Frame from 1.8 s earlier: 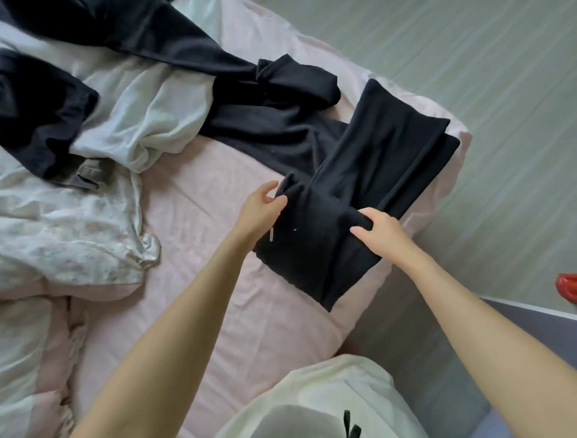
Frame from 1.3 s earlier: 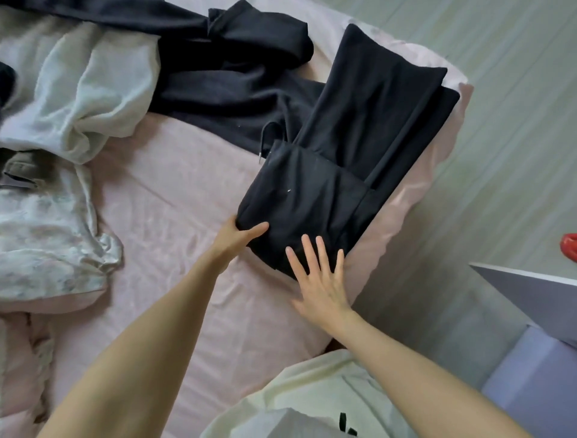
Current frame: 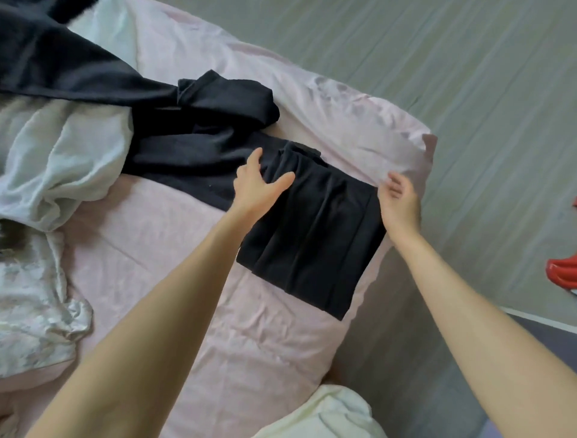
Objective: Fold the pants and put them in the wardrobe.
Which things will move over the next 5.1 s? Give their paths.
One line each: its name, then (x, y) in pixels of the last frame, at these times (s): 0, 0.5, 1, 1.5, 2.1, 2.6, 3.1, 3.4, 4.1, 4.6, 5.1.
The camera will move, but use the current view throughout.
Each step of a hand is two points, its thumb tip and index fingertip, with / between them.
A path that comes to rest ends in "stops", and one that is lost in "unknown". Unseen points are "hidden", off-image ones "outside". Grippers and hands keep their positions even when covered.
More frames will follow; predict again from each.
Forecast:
black trousers: (311, 230) (342, 248) (533, 393) hidden hidden hidden hidden hidden hidden hidden hidden
left hand: (292, 174)/(262, 150) (323, 250)/(296, 218) (445, 348)/(438, 304) unknown
right hand: (379, 185)/(384, 174) (356, 258)/(365, 258) (520, 372)/(554, 355) unknown

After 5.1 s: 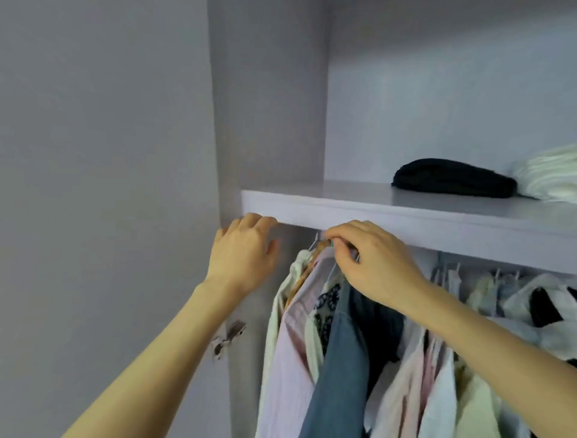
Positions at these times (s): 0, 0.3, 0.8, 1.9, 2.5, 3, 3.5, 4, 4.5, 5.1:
left hand: (275, 236)/(278, 216) outside unknown
right hand: (335, 238)/(320, 233) outside unknown

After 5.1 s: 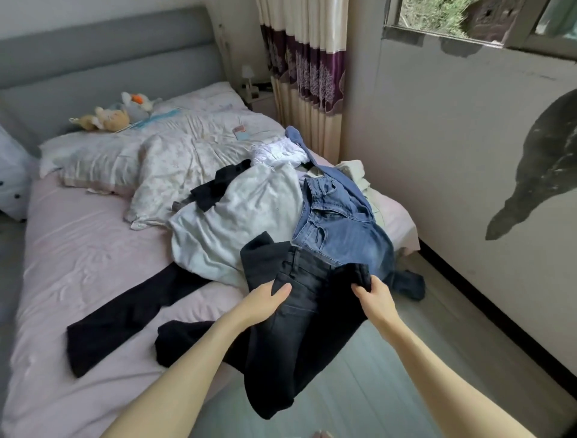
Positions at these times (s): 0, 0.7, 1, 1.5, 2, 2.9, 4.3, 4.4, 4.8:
black jeans with tag: (298, 321) outside outside outside outside (211, 239) (222, 298) (224, 299) (198, 291)
left hand: (291, 282)/(293, 281) outside (286, 433)/(311, 391) unknown
right hand: (353, 285)/(354, 287) outside outside unknown

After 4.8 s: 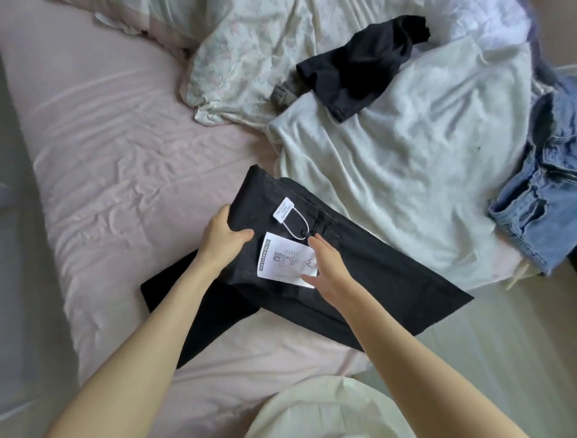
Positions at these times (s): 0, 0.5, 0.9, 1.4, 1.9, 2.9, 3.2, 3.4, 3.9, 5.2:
black jeans with tag: (334, 266) (345, 278) (343, 288) (352, 283) (308, 262) (345, 302) (345, 304) (346, 313) (266, 361) hidden
left hand: (251, 231)/(248, 215) (335, 299)/(341, 261) (307, 264)/(287, 241) (332, 258)/(333, 246) (267, 205)/(257, 197) (325, 278)/(308, 250) (328, 281)/(319, 261) (327, 291)/(320, 270) (181, 364)/(151, 319) unknown
right hand: (305, 240)/(305, 231) (370, 253)/(335, 256) (377, 307)/(393, 299) (366, 282)/(373, 272) (313, 224)/(299, 222) (403, 321)/(409, 317) (390, 309)/(389, 312) (394, 313)/(392, 313) (338, 294)/(329, 282) unknown

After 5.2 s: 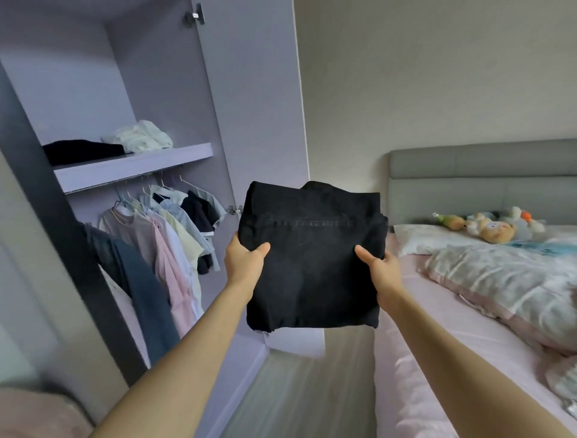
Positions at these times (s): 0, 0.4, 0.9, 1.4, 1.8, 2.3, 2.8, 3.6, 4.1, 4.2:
black jeans with tag: (313, 257) (259, 172) (156, 115) (85, 104) (79, 136) (83, 134) (79, 129) hidden hidden hidden
left hand: (265, 243)/(252, 228) (224, 173)/(213, 165) (116, 108)/(104, 100) (45, 93)/(27, 87) (54, 129)/(35, 119) (75, 137)/(64, 131) (117, 129)/(113, 127) (362, 229)/(366, 228) (488, 323)/(504, 329) (502, 342)/(519, 351)
right hand: (355, 245)/(359, 247) (285, 170)/(286, 171) (181, 110)/(181, 112) (105, 92)/(106, 95) (90, 122)/(91, 120) (92, 138)/(87, 135) (147, 129)/(141, 129) (383, 236)/(381, 236) (501, 360)/(504, 362) (520, 390)/(522, 392)

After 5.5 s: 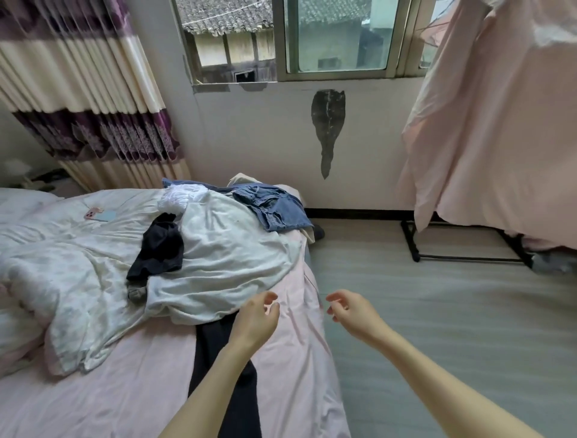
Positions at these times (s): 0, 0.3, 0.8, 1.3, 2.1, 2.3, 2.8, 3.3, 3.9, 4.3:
blue jeans: (273, 206) (273, 206) (273, 206) (273, 206) (271, 206) (275, 203) (297, 195) (337, 197) (412, 200) (423, 142)
left hand: (275, 301)/(276, 294) (351, 281)/(348, 276) (333, 225)/(328, 223) (275, 186)/(266, 188) (267, 216)/(255, 222) (267, 212)/(265, 213) (288, 199)/(280, 201) (334, 198)/(325, 200) (402, 190)/(390, 187) (394, 121)/(396, 119)
right hand: (335, 304)/(324, 302) (399, 263)/(386, 263) (377, 210)/(367, 212) (305, 167)/(298, 169) (246, 196)/(232, 193) (248, 191)/(242, 188) (293, 171)/(289, 168) (344, 172)/(342, 170) (398, 162)/(399, 158) (408, 104)/(404, 103)

